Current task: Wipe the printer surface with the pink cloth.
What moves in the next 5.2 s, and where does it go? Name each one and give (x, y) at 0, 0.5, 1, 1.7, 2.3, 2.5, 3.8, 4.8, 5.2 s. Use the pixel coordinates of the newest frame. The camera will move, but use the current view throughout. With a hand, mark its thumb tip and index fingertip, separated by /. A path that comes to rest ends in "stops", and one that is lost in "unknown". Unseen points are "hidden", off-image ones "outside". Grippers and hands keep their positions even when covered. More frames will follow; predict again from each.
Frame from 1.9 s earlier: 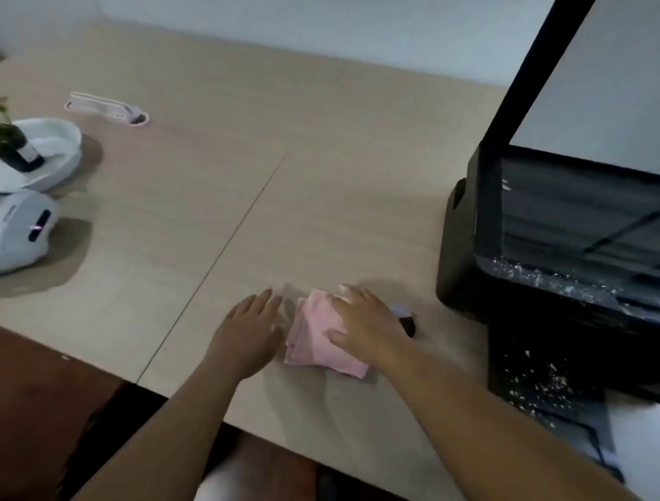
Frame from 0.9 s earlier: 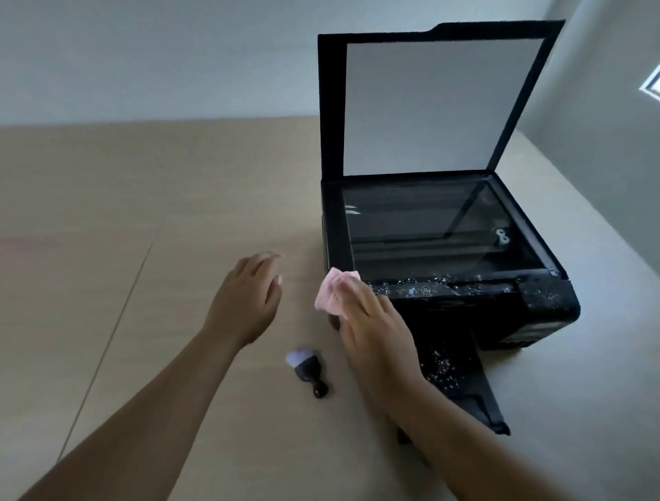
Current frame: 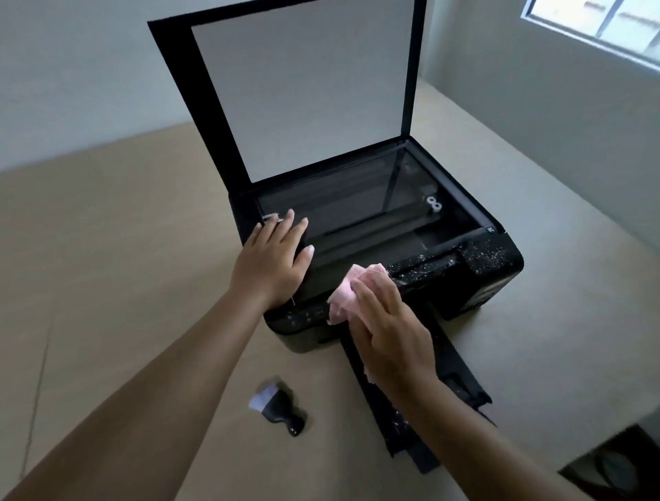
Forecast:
pink cloth: (352, 290) (344, 293) (279, 319) (382, 275) (426, 271) (390, 285) (410, 278) (471, 248) (452, 250)
left hand: (307, 245)/(301, 215) (308, 243)/(304, 214) (302, 240)/(308, 214) (297, 239)/(306, 219) (332, 248)/(308, 218) (331, 247)/(307, 216) (356, 313)/(350, 240) (365, 311)/(349, 238) (370, 308)/(333, 232)
right hand: (350, 311)/(352, 285) (339, 314)/(343, 286) (274, 347)/(271, 311) (377, 290)/(383, 261) (425, 294)/(423, 264) (393, 311)/(386, 277) (414, 301)/(406, 277) (475, 263)/(467, 233) (459, 260)/(451, 232)

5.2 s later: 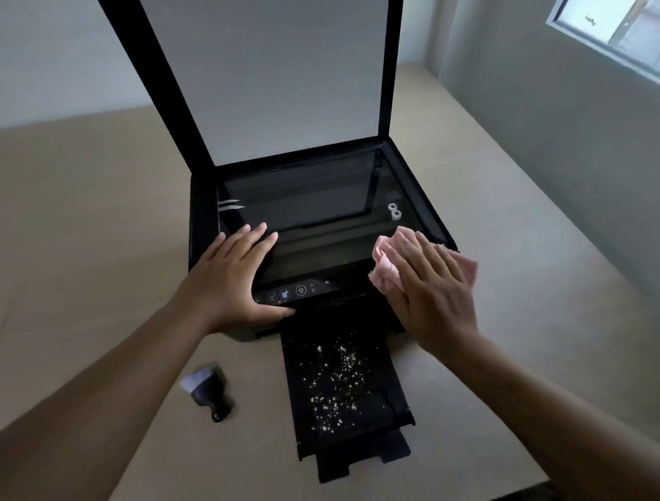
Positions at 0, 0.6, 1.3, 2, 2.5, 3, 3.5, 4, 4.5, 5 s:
pink cloth: (392, 261) (343, 276) (305, 283) (338, 284) (421, 250) (374, 268) (387, 267) (399, 252) (355, 285) (361, 295)
left hand: (293, 310)/(274, 228) (278, 312)/(260, 231) (237, 233)/(248, 206) (234, 234)/(245, 207) (235, 234)/(248, 208) (280, 296)/(277, 235) (285, 302)/(277, 235) stops
right hand: (395, 273)/(395, 242) (330, 299)/(327, 270) (295, 305)/(305, 273) (326, 302)/(336, 277) (412, 263)/(417, 244) (367, 287)/(363, 259) (400, 272)/(395, 251) (404, 267)/(405, 245) (360, 286)/(381, 279) (362, 303)/(359, 297)

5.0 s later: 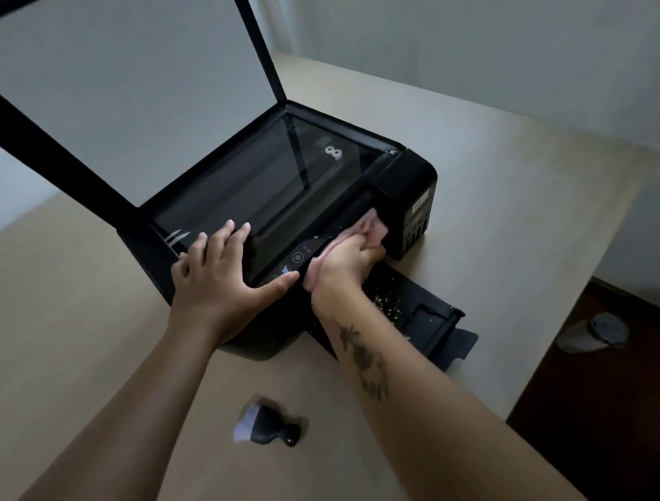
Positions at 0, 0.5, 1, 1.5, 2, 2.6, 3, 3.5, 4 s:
pink cloth: (353, 236) (307, 274) (323, 256) (295, 299) (287, 316) (378, 247) (379, 245) (425, 255) (429, 234)
left hand: (292, 274)/(245, 221) (288, 271)/(245, 221) (285, 268)/(244, 222) (288, 268)/(246, 223) (287, 270)/(245, 225) (283, 268)/(241, 221) (284, 269)/(243, 222) (284, 269)/(243, 225) (305, 231)/(250, 213)
right hand: (358, 240)/(351, 240) (320, 267)/(330, 254) (341, 249)/(340, 238) (315, 289)/(311, 280) (314, 293)/(309, 299) (388, 255)/(377, 250) (405, 263)/(389, 262) (434, 238)/(424, 231) (433, 217)/(430, 220)

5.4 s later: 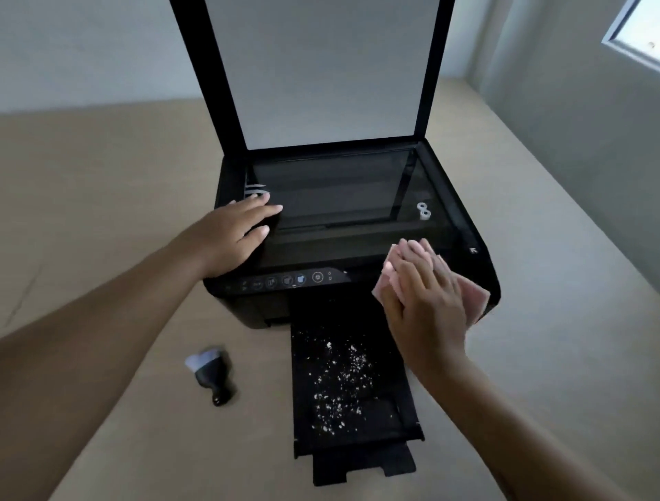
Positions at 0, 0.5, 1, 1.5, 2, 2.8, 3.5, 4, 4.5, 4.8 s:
pink cloth: (428, 277) (271, 292) (359, 300) (316, 326) (336, 308) (426, 295) (401, 309) (429, 290) (464, 296) (449, 320)
left hand: (264, 226)/(280, 203) (246, 212)/(271, 196) (244, 208)/(269, 196) (277, 299)/(295, 218) (271, 298)/(292, 215) (275, 300)/(297, 218) (276, 298)/(297, 216) (273, 302)/(295, 223) (331, 294)/(330, 219) (336, 295)/(333, 224)
right hand: (393, 277)/(395, 258) (213, 299)/(228, 272) (363, 286)/(369, 272) (338, 297)/(346, 276) (354, 292)/(355, 263) (419, 305)/(434, 272) (420, 343)/(417, 324) (451, 311)/(428, 282) (464, 296)/(484, 273) (475, 313)/(464, 307)

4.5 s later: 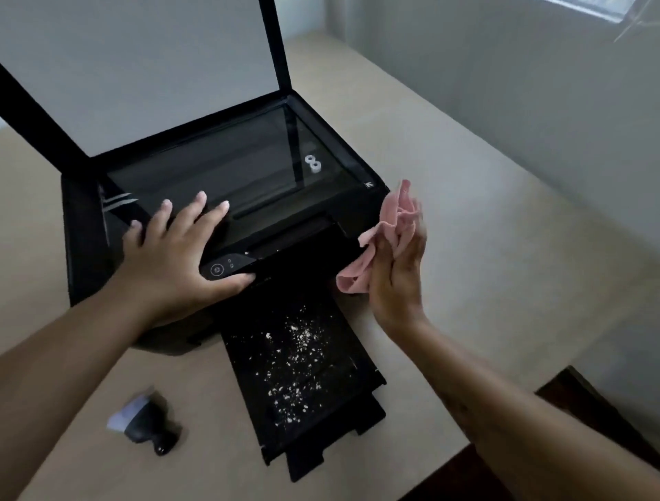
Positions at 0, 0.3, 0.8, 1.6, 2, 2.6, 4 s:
pink cloth: (384, 232) (390, 259) (392, 266) (369, 175) (344, 205) (259, 249) (202, 307)
left hand: (248, 280)/(223, 200) (255, 278)/(228, 205) (261, 273)/(233, 200) (256, 275)/(226, 197) (248, 278)/(227, 202) (206, 293)/(190, 211) (200, 276)/(194, 213)
right hand: (382, 231)/(395, 204) (399, 245)/(392, 245) (400, 266)/(407, 242) (362, 192)/(361, 184) (317, 238)/(311, 225) (272, 267)/(270, 243) (215, 294)/(262, 286)

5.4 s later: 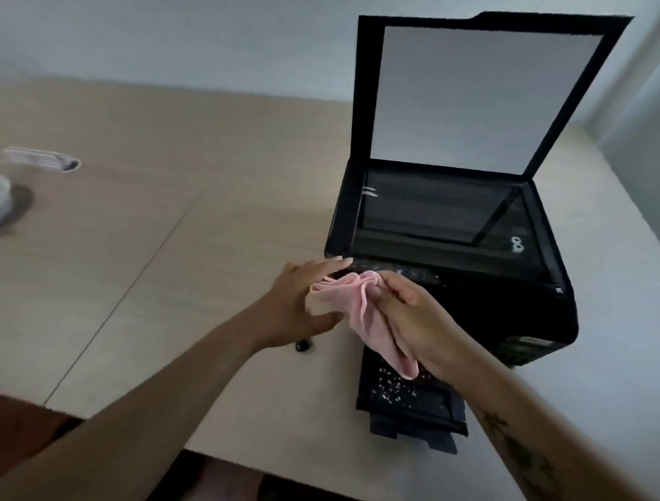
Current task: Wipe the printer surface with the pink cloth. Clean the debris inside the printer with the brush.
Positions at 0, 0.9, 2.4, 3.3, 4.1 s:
pink cloth: (361, 308) (222, 393) (238, 381) stops
small black brush with pale bristles: (302, 343) (302, 343) (408, 319) (403, 338) (457, 365)
left hand: (342, 312)/(353, 271) (229, 398)/(225, 371) (394, 238)/(395, 211) stops
right hand: (366, 283)/(351, 286) (245, 391)/(253, 365) (398, 329)/(405, 323) (404, 329)/(406, 349) (452, 361)/(457, 371)

